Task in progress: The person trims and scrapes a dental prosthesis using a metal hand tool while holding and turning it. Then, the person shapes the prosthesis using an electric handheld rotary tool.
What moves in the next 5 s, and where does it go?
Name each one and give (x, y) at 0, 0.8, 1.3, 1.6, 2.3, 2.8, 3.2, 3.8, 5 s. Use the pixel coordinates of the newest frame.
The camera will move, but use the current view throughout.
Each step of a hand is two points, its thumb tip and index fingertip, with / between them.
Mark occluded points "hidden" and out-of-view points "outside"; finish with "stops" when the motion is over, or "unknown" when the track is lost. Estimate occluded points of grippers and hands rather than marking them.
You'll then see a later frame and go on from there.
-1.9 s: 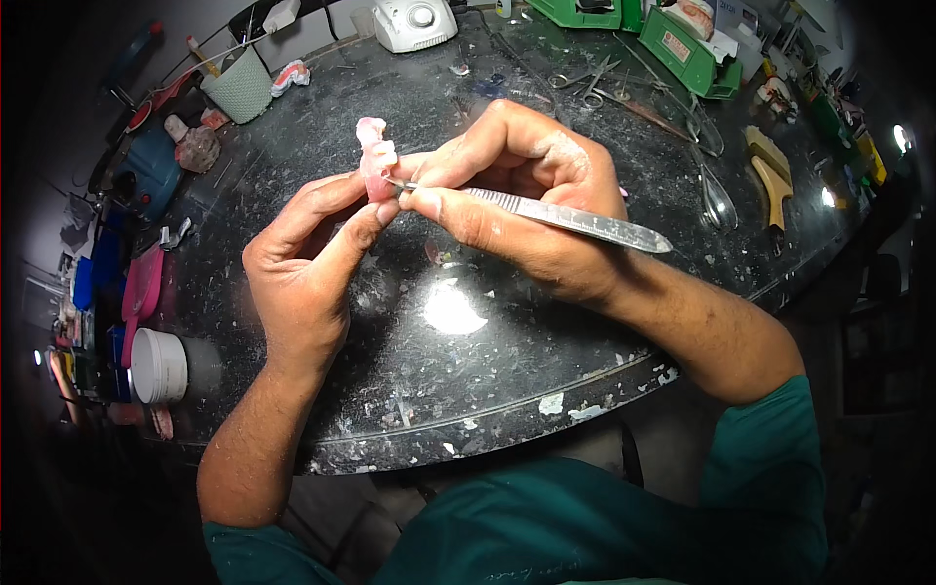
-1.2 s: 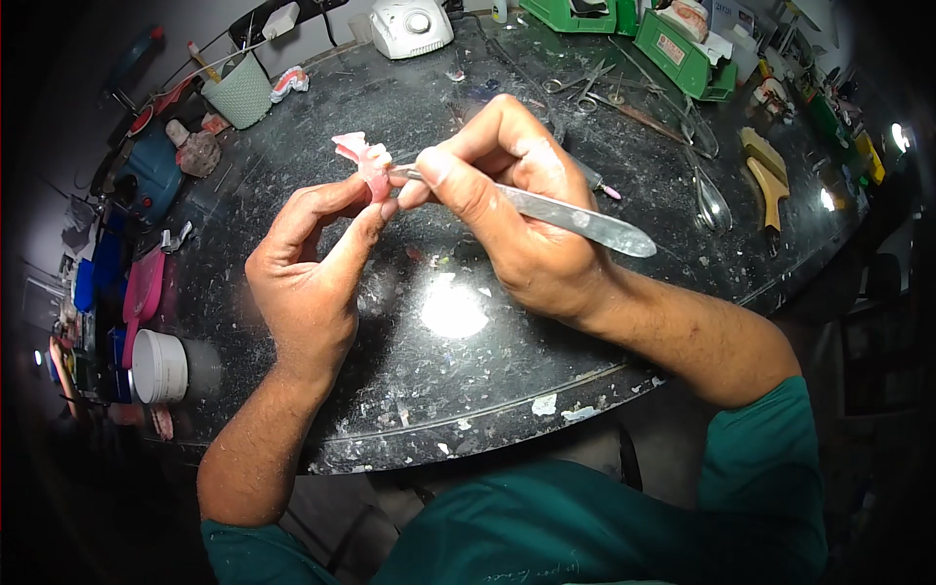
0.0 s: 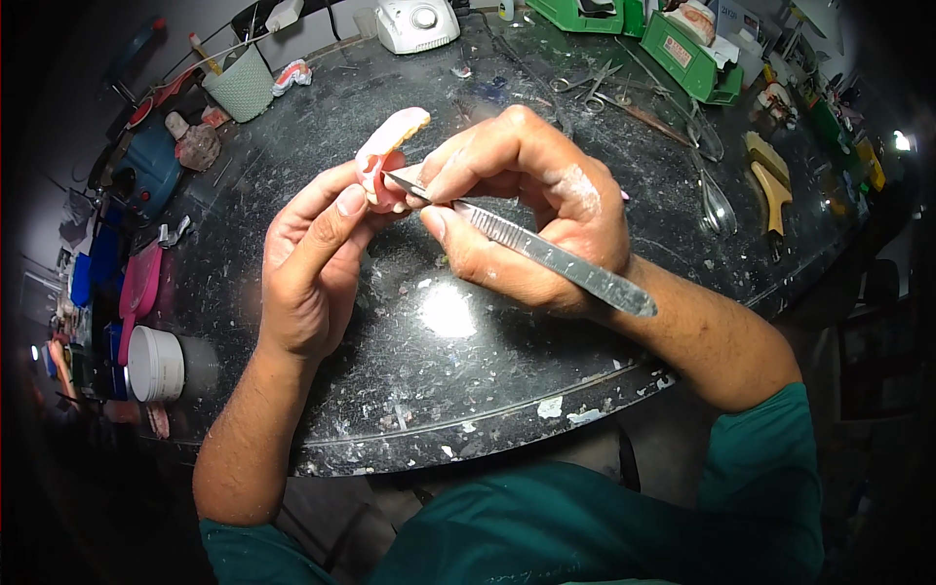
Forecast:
pink partial denture: (382, 158) (381, 158) (363, 173) (366, 172) (364, 175) (366, 178) (358, 173) (353, 185) (379, 169)
metal scalpel: (524, 241) (517, 260) (528, 251) (534, 235) (534, 224) (529, 230) (520, 239) (619, 54) (561, 162)
left hand: (345, 191)/(381, 152) (376, 200)/(391, 152) (367, 208)/(349, 146) (371, 210)/(347, 146) (369, 215)/(349, 152) (372, 211)/(345, 154) (362, 198)/(341, 129) (311, 174)/(347, 126) (372, 200)/(374, 130)
right hand: (447, 224)/(442, 180) (443, 230)/(439, 205) (445, 227)/(442, 200) (439, 225)/(440, 201) (433, 220)/(434, 200) (430, 225)/(433, 204) (442, 220)/(431, 186) (549, 24)/(547, 58) (477, 144)/(472, 110)

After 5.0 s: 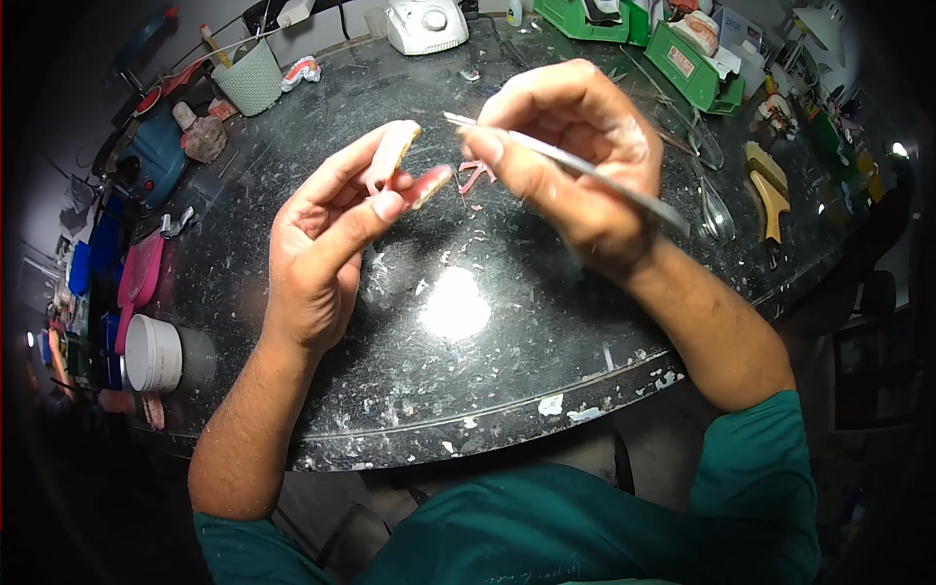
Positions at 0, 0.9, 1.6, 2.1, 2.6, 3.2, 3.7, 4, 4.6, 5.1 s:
pink partial denture: (392, 164) (390, 191) (403, 148) (394, 161) (386, 159) (377, 145) (365, 165) (346, 170) (340, 165) (332, 175)
metal scalpel: (572, 162) (512, 283) (506, 297) (505, 298) (506, 299) (513, 309) (514, 310) (552, 337) (526, 302) (521, 299)
left hand: (386, 193)/(388, 126) (404, 236)/(372, 187) (393, 238)/(376, 186) (394, 242)/(382, 190) (396, 229)/(382, 192) (383, 227)/(382, 188) (385, 229)/(381, 193) (372, 224)/(365, 192) (379, 227)/(370, 200) (373, 232)/(365, 205)
right hand: (493, 142)/(489, 109) (442, 260)/(442, 224) (441, 270)/(437, 240) (445, 257)/(442, 233) (456, 240)/(449, 242) (443, 260)/(467, 245) (447, 259)/(444, 232) (470, 207)/(460, 194) (445, 269)/(455, 231) (437, 256)/(444, 230)

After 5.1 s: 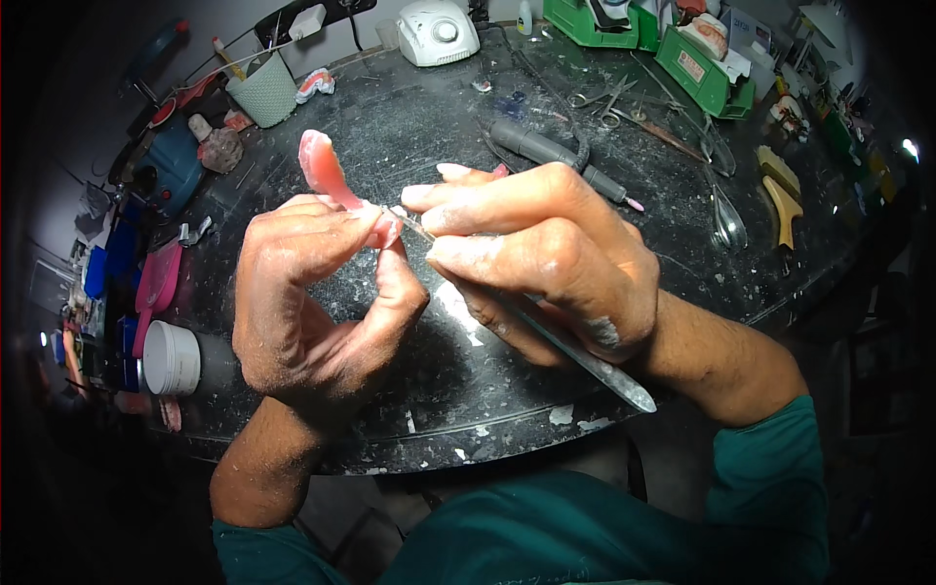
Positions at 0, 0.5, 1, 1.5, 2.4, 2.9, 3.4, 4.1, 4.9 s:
pink partial denture: (345, 195) (333, 190) (359, 190) (392, 188) (394, 191) (396, 189) (396, 195) stops
metal scalpel: (528, 314) (561, 230) (533, 315) (521, 318) (518, 330) stops
left hand: (386, 248)/(377, 225) (365, 231)/(354, 217) (389, 245)/(365, 210) (398, 249)/(358, 211) (399, 258)/(356, 222) (402, 261)/(359, 225) unknown
right hand: (447, 273)/(453, 250) (492, 173)/(494, 151) (459, 287)/(465, 251) (445, 282)/(457, 257) (438, 295)/(456, 264) (433, 291)/(452, 269) (433, 291)/(452, 267) (449, 300)/(445, 277) (453, 295)/(456, 267)

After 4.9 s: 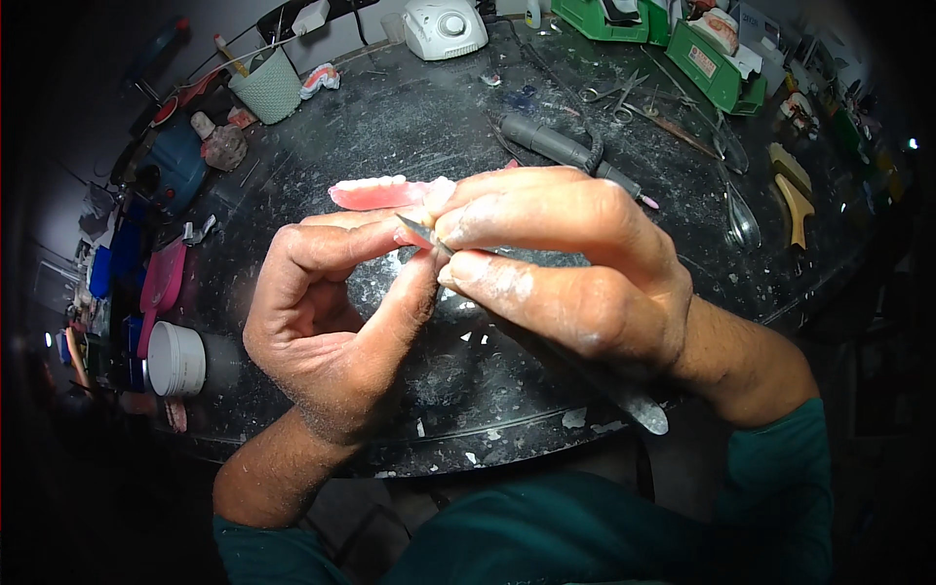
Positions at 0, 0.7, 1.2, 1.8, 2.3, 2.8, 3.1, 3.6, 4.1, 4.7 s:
left hand: (425, 263)/(389, 237) (416, 269)/(375, 243) (417, 259)/(384, 232) (431, 253)/(392, 223) (417, 273)/(387, 222) (411, 271)/(379, 223) (416, 271)/(380, 223) (404, 275)/(379, 222) (405, 273)/(380, 221) (397, 261)/(379, 208)
right hand: (466, 299)/(470, 273) (465, 306)/(470, 285) (462, 279)/(472, 283) (466, 262)/(470, 254) (464, 286)/(476, 269) (449, 309)/(482, 278) (448, 303)/(481, 276) (447, 307)/(476, 273) (458, 300)/(480, 273) (450, 288)/(476, 270)

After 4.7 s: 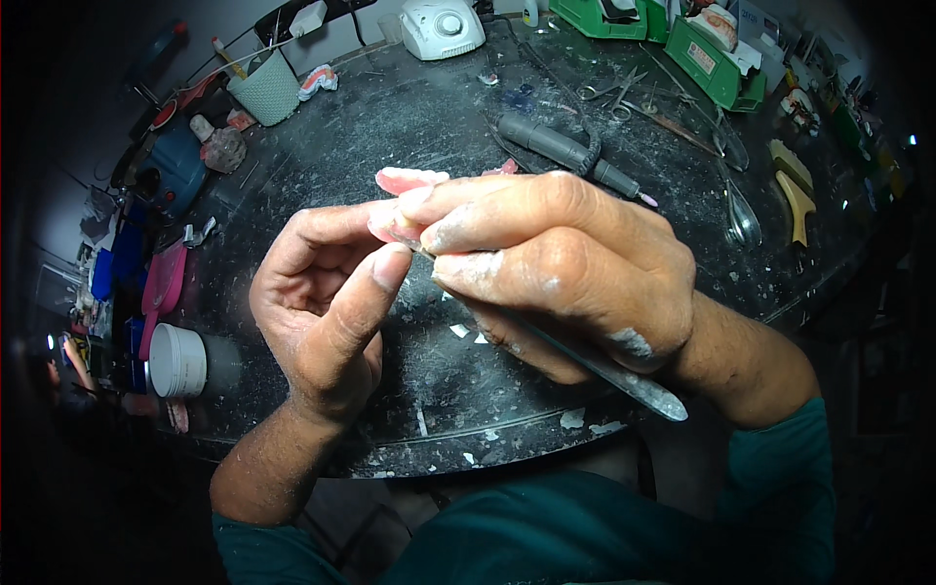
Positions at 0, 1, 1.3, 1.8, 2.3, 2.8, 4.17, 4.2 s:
metal scalpel: (544, 331) (549, 326) (549, 326) (526, 318) (526, 319) (543, 317) (552, 310) (550, 310)
left hand: (390, 263)/(372, 211) (393, 255)/(376, 209) (398, 254)/(380, 205) (399, 255)/(382, 210) (396, 242)/(392, 207) (393, 244)/(387, 203) (414, 251)/(395, 204) (412, 253)/(393, 204)
right hand: (443, 290)/(467, 272) (449, 274)/(459, 261) (453, 278)/(471, 266) (465, 292)/(472, 282) (463, 273)/(483, 276) (470, 278)/(460, 254) (465, 258)/(472, 228) (463, 261)/(471, 233)

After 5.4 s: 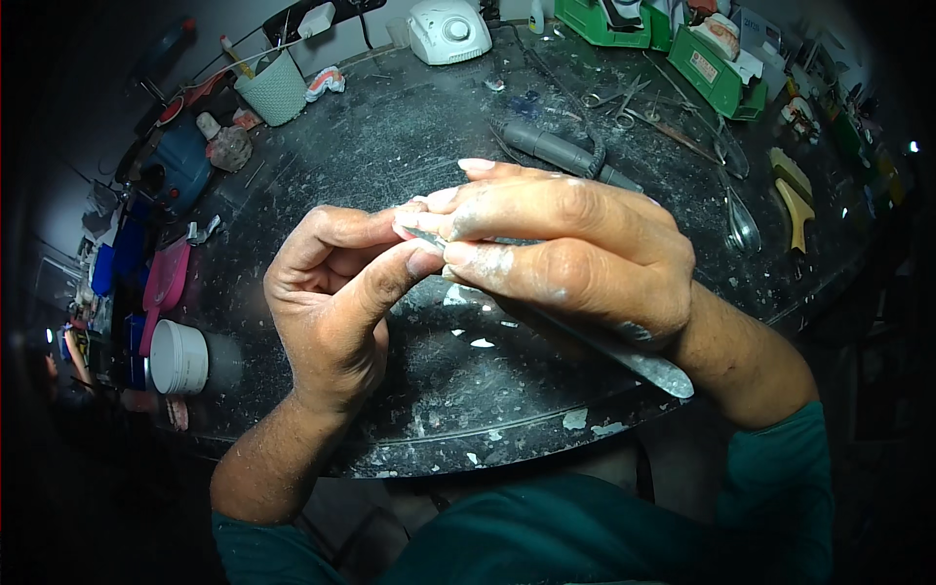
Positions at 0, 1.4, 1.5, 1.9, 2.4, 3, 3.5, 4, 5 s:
pink partial denture: (411, 218) (488, 191) (483, 183) (447, 153) (437, 157) (431, 158) (448, 165) (441, 155) (429, 158)
metal scalpel: (550, 316) (626, 284) (673, 279) (561, 297) (561, 307) (558, 304) (586, 280) (557, 316) (550, 309)
left hand: (412, 262)/(389, 226) (432, 248)/(411, 206) (435, 248)/(412, 208) (406, 245)/(372, 214) (407, 250)/(368, 225) (408, 250)/(372, 229) (411, 243)/(378, 217) (409, 246)/(373, 227) (409, 243)/(380, 228)
right hand: (463, 280)/(459, 257) (551, 149)/(479, 87) (585, 161)/(490, 87) (479, 275)/(458, 228) (475, 290)/(458, 257) (478, 271)/(453, 247) (506, 213)/(473, 181) (470, 276)/(469, 254) (475, 276)/(466, 250)

